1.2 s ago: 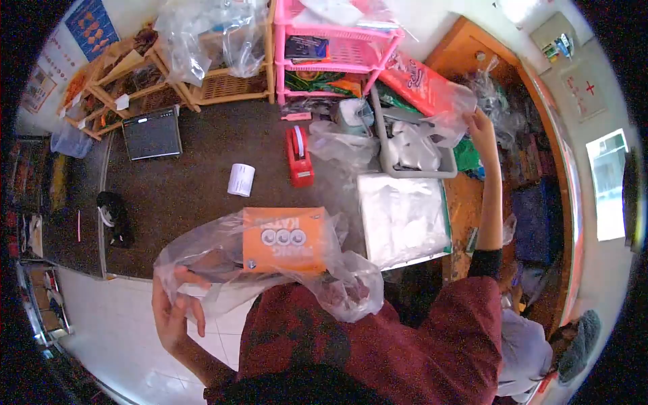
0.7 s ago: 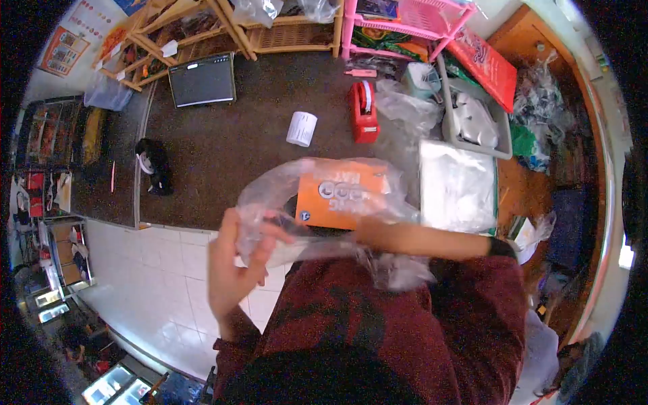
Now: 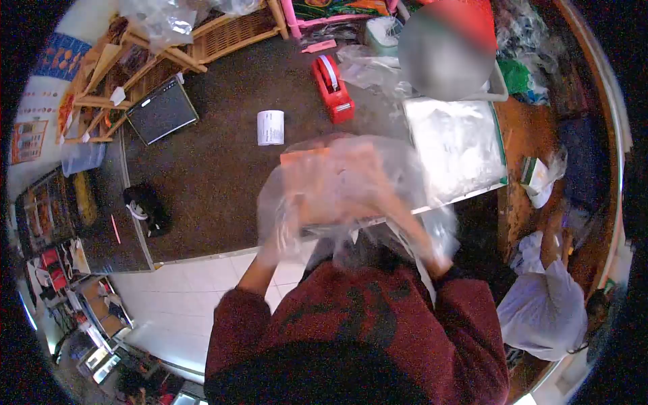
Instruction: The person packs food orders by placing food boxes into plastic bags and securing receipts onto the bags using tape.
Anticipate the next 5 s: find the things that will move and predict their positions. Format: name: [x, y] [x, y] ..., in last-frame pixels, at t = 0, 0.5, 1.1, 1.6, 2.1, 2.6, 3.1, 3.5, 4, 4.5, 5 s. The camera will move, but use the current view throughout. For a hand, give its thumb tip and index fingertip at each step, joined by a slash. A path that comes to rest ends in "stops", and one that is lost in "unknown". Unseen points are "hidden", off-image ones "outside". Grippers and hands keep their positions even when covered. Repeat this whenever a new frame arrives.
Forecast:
orange food box: [329, 184] [343, 179] [357, 220] [383, 221] [403, 162] [386, 157] [371, 174] [364, 163] [360, 158] [369, 171] [368, 168]
clear plastic bag: [349, 197] [356, 207] [384, 261] [406, 243] [382, 226] [380, 178] [374, 170] [373, 165] [382, 164] [350, 161] [338, 165]
left hand: [320, 202]/[296, 167] [341, 214]/[342, 196] [345, 260]/[369, 248] [350, 203]/[360, 175] [309, 139]/[332, 119] [356, 187]/[358, 186] [344, 161]/[340, 138] [340, 173]/[345, 157] [351, 182]/[353, 166] [348, 174]/[342, 164] [345, 163]/[339, 161]
right hand: [362, 184]/[361, 164] [372, 213]/[371, 187] [375, 208]/[363, 181] [394, 215]/[378, 191] [379, 208]/[357, 197] [407, 162]/[406, 144] [360, 185]/[353, 172] [391, 67]/[388, 57] [409, 41]/[405, 36] [370, 178]/[362, 169] [361, 162]/[362, 156]

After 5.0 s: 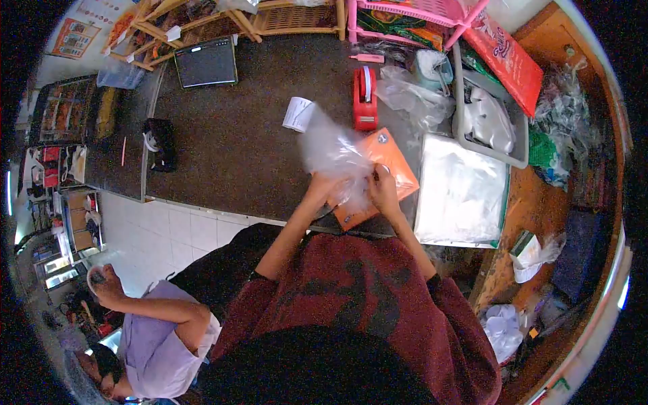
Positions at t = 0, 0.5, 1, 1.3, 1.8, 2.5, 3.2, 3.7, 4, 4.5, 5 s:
clear plastic bag: [342, 167] [342, 178] [363, 181] [325, 172] stops
white paper receipt: [298, 113] [298, 113] [298, 113] [298, 113] [266, 124] [275, 302] [250, 273] [275, 273] [269, 292] [270, 285] [271, 273]
black tape dispenser: [159, 145] [159, 145] [159, 145] [159, 145] [159, 145] [162, 155] [186, 178] [189, 178] [191, 177] [184, 184] [172, 197]
left hand: [350, 168]/[346, 165] [345, 187]/[343, 177] [347, 181]/[347, 172] [294, 155]/[285, 143] [255, 132]/[253, 132] [267, 312]/[265, 315] [241, 283]/[232, 280] [263, 280]/[242, 268] [256, 296]/[238, 288] [258, 289]/[241, 280] [259, 278]/[234, 263]
right hand: [365, 173]/[368, 169] [368, 180]/[364, 173] [372, 174]/[372, 170] [384, 141]/[389, 134] [270, 79]/[270, 73] [173, 168]/[171, 159] [214, 161]/[218, 159] [213, 170]/[224, 167] [216, 151]/[222, 149] [210, 155]/[222, 143] [212, 157]/[224, 149]

